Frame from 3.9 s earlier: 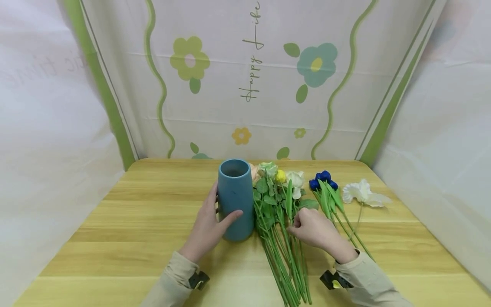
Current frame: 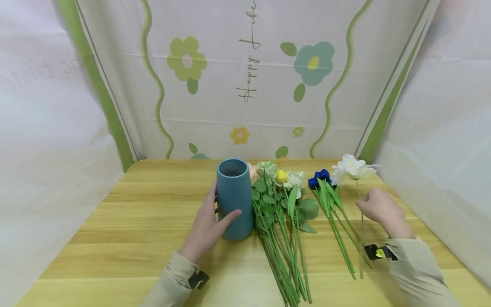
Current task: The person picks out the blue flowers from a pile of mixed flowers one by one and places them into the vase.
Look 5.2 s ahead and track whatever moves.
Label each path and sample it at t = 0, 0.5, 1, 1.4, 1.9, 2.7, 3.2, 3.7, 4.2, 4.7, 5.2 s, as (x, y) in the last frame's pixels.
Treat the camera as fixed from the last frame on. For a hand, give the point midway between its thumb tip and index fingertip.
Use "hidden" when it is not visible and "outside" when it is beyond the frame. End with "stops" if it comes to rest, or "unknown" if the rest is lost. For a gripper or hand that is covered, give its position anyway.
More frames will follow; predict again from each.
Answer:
large white flower: (357, 186) (340, 173) (317, 172) (297, 175) (279, 187) (284, 192) stops
right hand: (367, 209) (343, 200) (319, 204) (299, 209) (286, 217) (292, 224) (295, 223) (332, 209) (355, 220) (357, 228) (358, 227)

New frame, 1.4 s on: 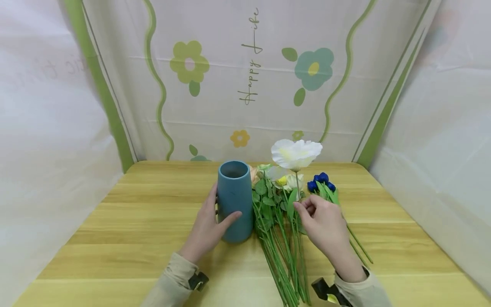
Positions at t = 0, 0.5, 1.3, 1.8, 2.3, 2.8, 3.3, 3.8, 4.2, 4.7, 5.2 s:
large white flower: (297, 177) (279, 188) (284, 194) stops
blue tulip with white threads: (335, 200) (335, 200) (335, 200) (335, 200) (335, 200) (335, 200) (335, 200) (335, 200) (339, 206) (341, 205) (345, 200)
right hand: (299, 211) (286, 219) (292, 226) (295, 224) (331, 211) (354, 222) (355, 231) (357, 230) (352, 231) (354, 227) (356, 219)

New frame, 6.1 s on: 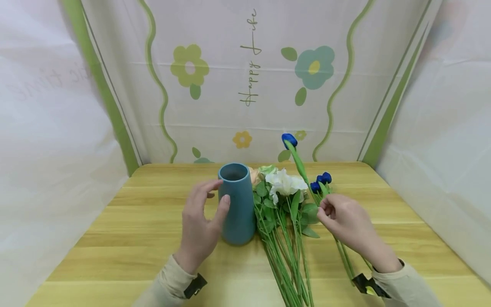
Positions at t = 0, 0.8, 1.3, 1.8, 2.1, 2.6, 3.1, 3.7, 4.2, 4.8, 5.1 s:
blue tulip with white threads: (310, 189) (282, 198) (270, 207) (269, 209) (245, 188) (198, 155) (174, 148) (176, 150) (196, 153) (221, 153) (222, 155)
left hand: (225, 191) (275, 216) (283, 224) (281, 222) (263, 203) (226, 169) (204, 157) (204, 159) (214, 166) (223, 171) (224, 172)
right hand: (324, 213) (301, 223) (292, 233) (289, 236) (294, 238) (305, 236) stops

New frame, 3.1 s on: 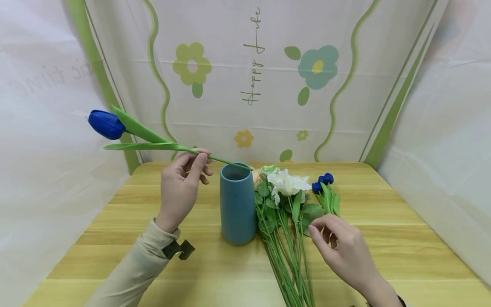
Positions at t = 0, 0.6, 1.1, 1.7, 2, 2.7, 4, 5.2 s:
blue tulip with white threads: (176, 148) (179, 149) (199, 152) (224, 152) (225, 155) (222, 155) (233, 173) (233, 173)
left hand: (207, 156) (206, 158) (217, 166) (225, 171) (227, 172) (226, 172) (227, 192) (225, 193)
right hand: (312, 234) (310, 234) (309, 234) (309, 235) (309, 235) (309, 235) (350, 215) (341, 231)

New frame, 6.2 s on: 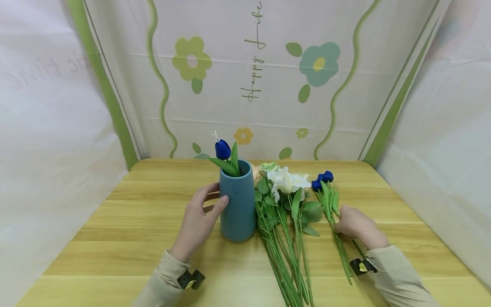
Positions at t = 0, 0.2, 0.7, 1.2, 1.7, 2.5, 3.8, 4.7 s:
blue tulip: (335, 210) (336, 211) (336, 207) (331, 198) (320, 196) (307, 190) (297, 204) (285, 192)
left hand: (224, 191) (224, 191) (223, 191) (214, 190) (224, 196) (277, 210) (297, 222) (280, 206)
right hand: (344, 231) (344, 231) (346, 221) (339, 210) (322, 208) (305, 214) (291, 227) (291, 227)

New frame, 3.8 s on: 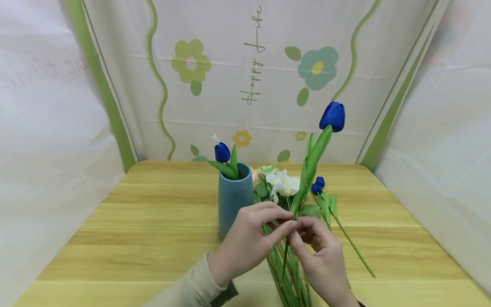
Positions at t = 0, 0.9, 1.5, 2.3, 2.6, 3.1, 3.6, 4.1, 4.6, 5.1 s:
blue tulip: (297, 207) (285, 195) (307, 151) (313, 137) (312, 138) (305, 142) (273, 137) (254, 143) (236, 150) (248, 162)
left hand: (297, 225) (280, 209) (284, 175) (283, 158) (284, 155) (279, 160) (261, 159) (247, 164) (235, 174) (229, 179)

